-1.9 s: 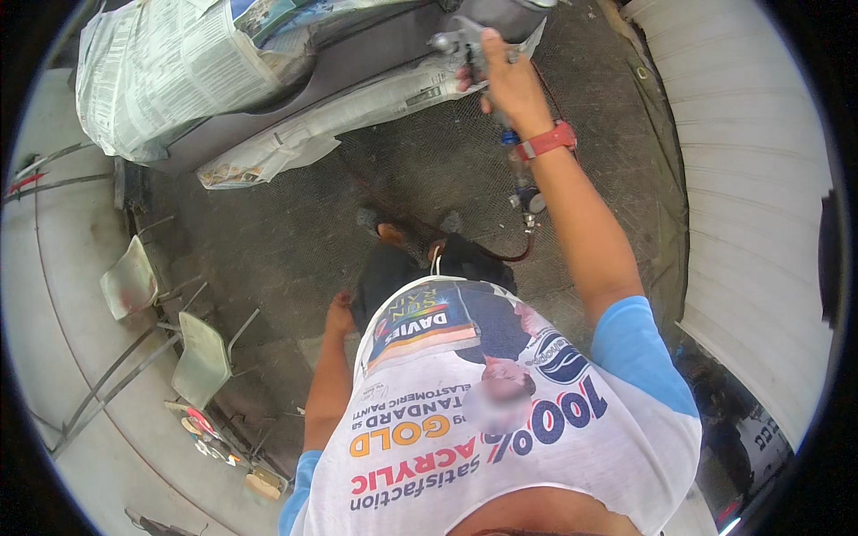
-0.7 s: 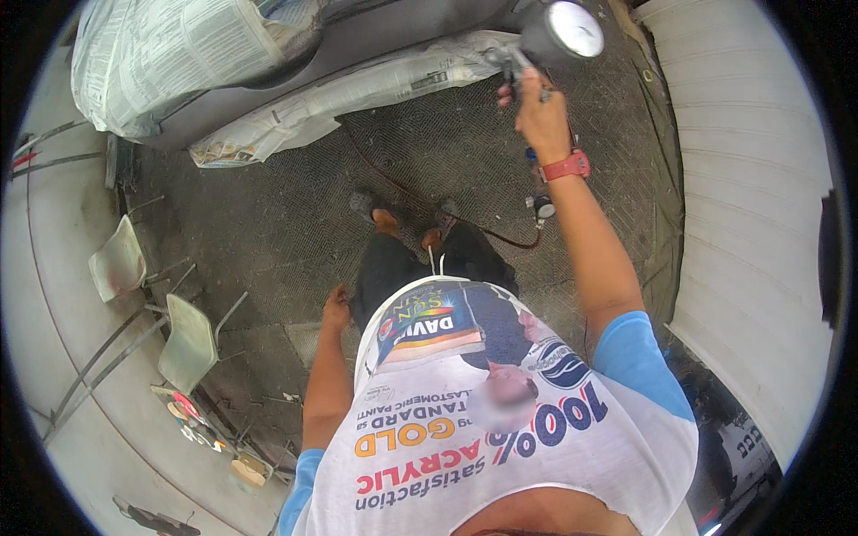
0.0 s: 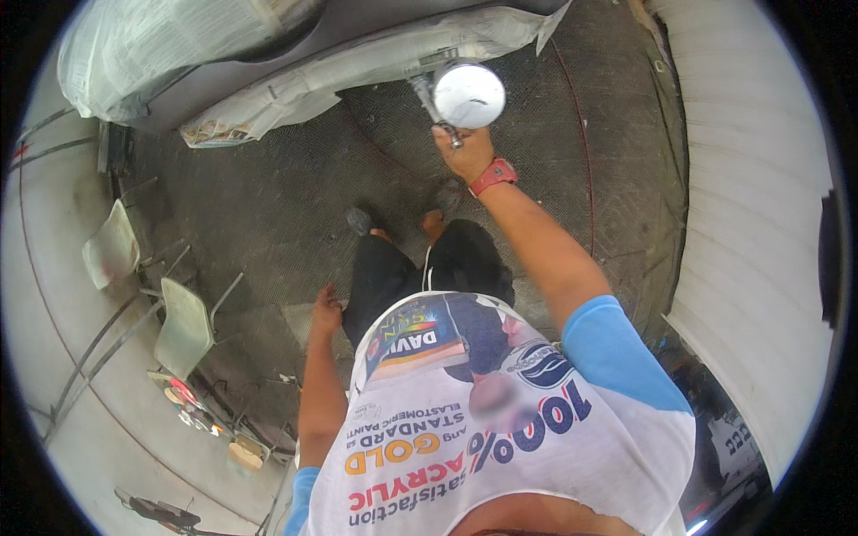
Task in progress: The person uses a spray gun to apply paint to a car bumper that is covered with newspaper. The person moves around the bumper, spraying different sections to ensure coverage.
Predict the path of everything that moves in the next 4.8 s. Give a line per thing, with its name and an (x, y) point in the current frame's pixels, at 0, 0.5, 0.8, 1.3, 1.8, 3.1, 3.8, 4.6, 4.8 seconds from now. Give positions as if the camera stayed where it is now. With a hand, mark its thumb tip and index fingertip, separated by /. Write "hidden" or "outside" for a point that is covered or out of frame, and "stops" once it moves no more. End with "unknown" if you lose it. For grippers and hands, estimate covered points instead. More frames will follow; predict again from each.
metal paint spray gun with white-lidded cup: (450, 99) (297, 145) (221, 157) (298, 121) (196, 119) (336, 69) (635, 6) outside outside
left hand: (333, 303)/(329, 282) (312, 329)/(304, 308) (302, 359)/(295, 344) (304, 325)/(300, 308) (295, 325)/(289, 307) (337, 287)/(330, 261) (381, 234)/(371, 227) (429, 131)/(416, 130) (420, 149)/(409, 151)
right hand: (429, 129)/(435, 119) (286, 176)/(292, 160) (217, 189)/(223, 169) (283, 152)/(283, 118) (183, 148)/(193, 123) (323, 78)/(310, 90) (657, 6)/outside outside outside

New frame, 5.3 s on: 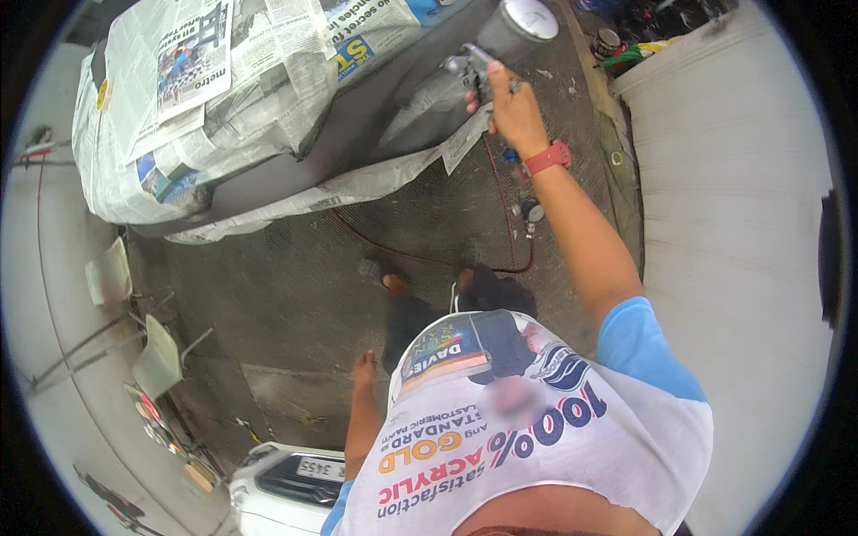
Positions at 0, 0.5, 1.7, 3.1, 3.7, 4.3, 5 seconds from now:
metal paint spray gun with white-lidded cup: (488, 59) (526, 33) (505, 71) (401, 179) (444, 134) (487, 115) (521, 84)
left hand: (370, 350)/(369, 351) (403, 346)/(400, 345) (414, 330)/(409, 328) (408, 339)/(403, 336) (408, 345)/(403, 344) (403, 356)/(398, 353) (399, 336)/(390, 332)
right hand: (490, 65)/(474, 73) (527, 34)/(509, 53) (509, 88)/(499, 104) (404, 210)/(395, 193) (440, 158)/(434, 145) (478, 135)/(475, 127) (520, 97)/(508, 100)

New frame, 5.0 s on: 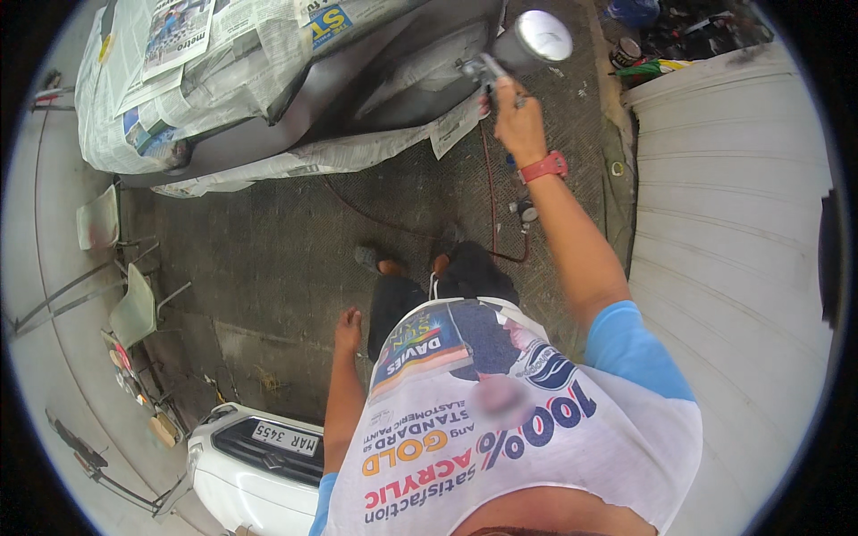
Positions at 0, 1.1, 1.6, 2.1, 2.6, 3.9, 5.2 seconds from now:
metal paint spray gun with white-lidded cup: (501, 67) (546, 29) outside outside outside outside outside
left hand: (358, 312)/(352, 308) (337, 285)/(334, 283) (427, 289)/(420, 287) (431, 291)/(427, 292) (448, 286)/(442, 288) (562, 275)/(547, 280) (547, 227)/(534, 229)
right hand: (497, 80)/(486, 84) (545, 35)/(532, 46) (562, 3)/(542, 14) outside outside outside outside

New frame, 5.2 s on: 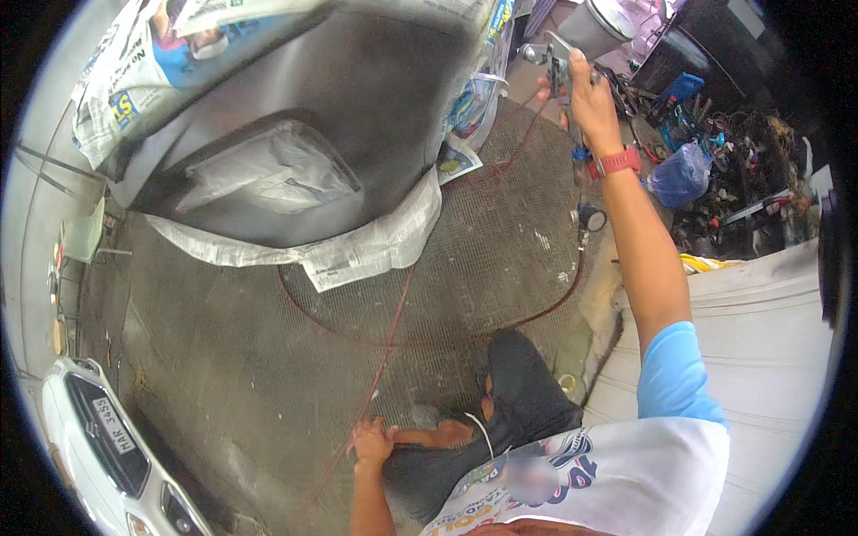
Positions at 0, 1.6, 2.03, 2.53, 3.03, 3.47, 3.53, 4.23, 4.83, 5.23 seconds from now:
metal paint spray gun with white-lidded cup: (564, 56) (461, 180) (522, 106) (471, 172) (507, 139) (467, 191) (452, 209) (479, 177) (474, 186) (460, 220)
left hand: (398, 429)/(383, 422) (369, 360)/(358, 355) (368, 363)/(356, 356) (372, 361)/(360, 356) (372, 361)/(359, 354) (372, 361)/(359, 355) (372, 361)/(359, 354) (373, 362)/(360, 356) stops
right hand: (570, 51)/(546, 71) (482, 186)/(446, 174) (527, 109)/(504, 114) (484, 180)/(459, 174) (515, 144)/(494, 144) (477, 205)/(453, 197) (468, 219)/(443, 211) (484, 188)/(470, 185) (481, 195)/(469, 194) (460, 241)/(449, 224)

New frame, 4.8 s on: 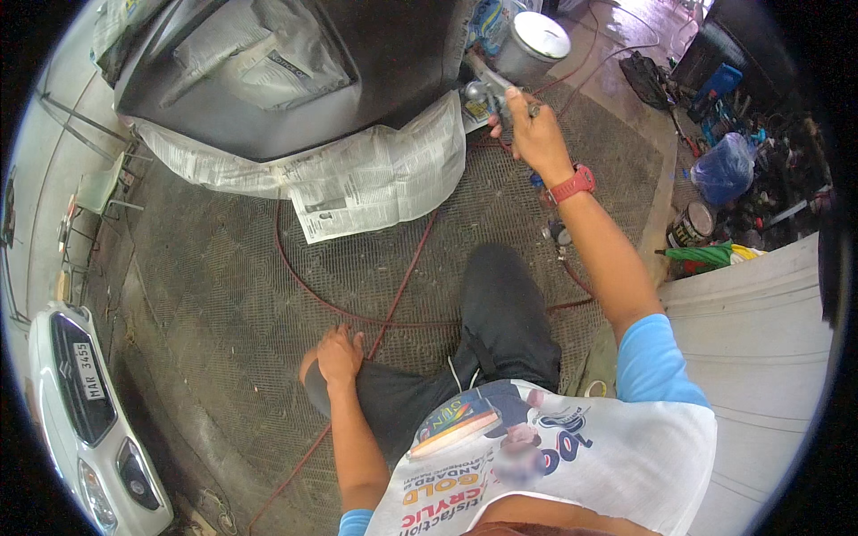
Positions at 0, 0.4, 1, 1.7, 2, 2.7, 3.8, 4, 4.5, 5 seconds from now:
metal paint spray gun with white-lidded cup: (499, 86) (481, 128) (506, 110) (500, 117) (489, 120) (493, 105) (440, 83) (402, 94) (330, 42) (292, 209)
left hand: (358, 336)/(345, 328) (356, 339)/(344, 331) (354, 345)/(341, 336) (352, 346)/(340, 337) (356, 343)/(343, 333) (356, 343)/(343, 333) (364, 329)/(352, 321) (368, 324)/(355, 315) (375, 307)/(368, 299) (325, 296)/(341, 279)
right hand: (507, 91)/(494, 103) (480, 153)/(466, 136) (503, 126)/(498, 109) (498, 134)/(490, 125) (502, 124)/(475, 134) (510, 98)/(486, 113) (449, 84)/(438, 93) (397, 109)/(401, 96) (287, 39)/(294, 9) (285, 233)/(283, 209)

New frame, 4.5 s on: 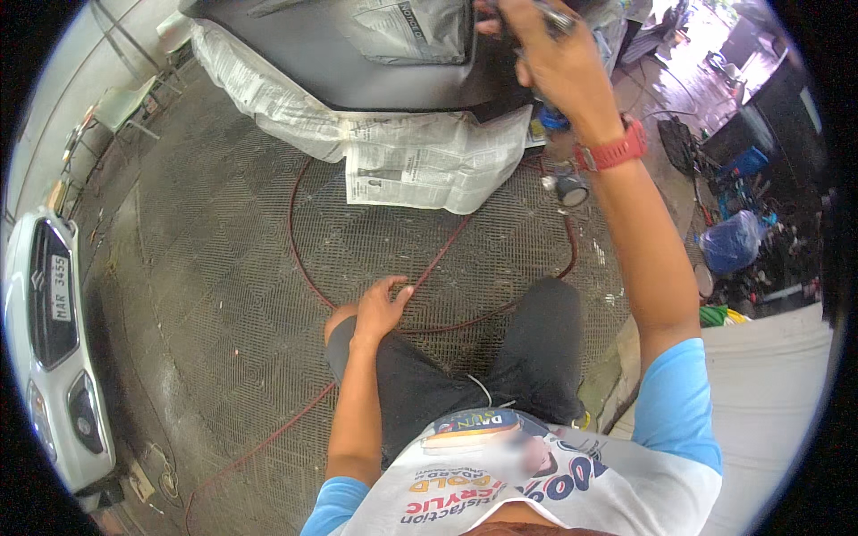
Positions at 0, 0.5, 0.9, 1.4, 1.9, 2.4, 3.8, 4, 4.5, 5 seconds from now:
metal paint spray gun with white-lidded cup: (526, 19) (380, 159) (348, 184) (385, 158) (486, 189) (362, 188) (351, 180) (343, 176) (513, 148) (348, 129)
left hand: (409, 288)/(400, 279) (378, 261)/(393, 249) (370, 275)/(378, 261) (392, 245)/(408, 243) (406, 269)/(414, 265) (335, 286)/(338, 267) (333, 291)/(336, 269) (332, 285)/(334, 265) (339, 280)/(342, 262) (345, 279)/(347, 261)
right hand: outside (374, 178)/(363, 157) (350, 193)/(339, 179) (390, 166)/(377, 161) (486, 194)/(473, 192) (349, 198)/(360, 189) (341, 192)/(349, 185) (339, 168)/(344, 166) (514, 138)/(511, 149) (344, 114)/(355, 121)

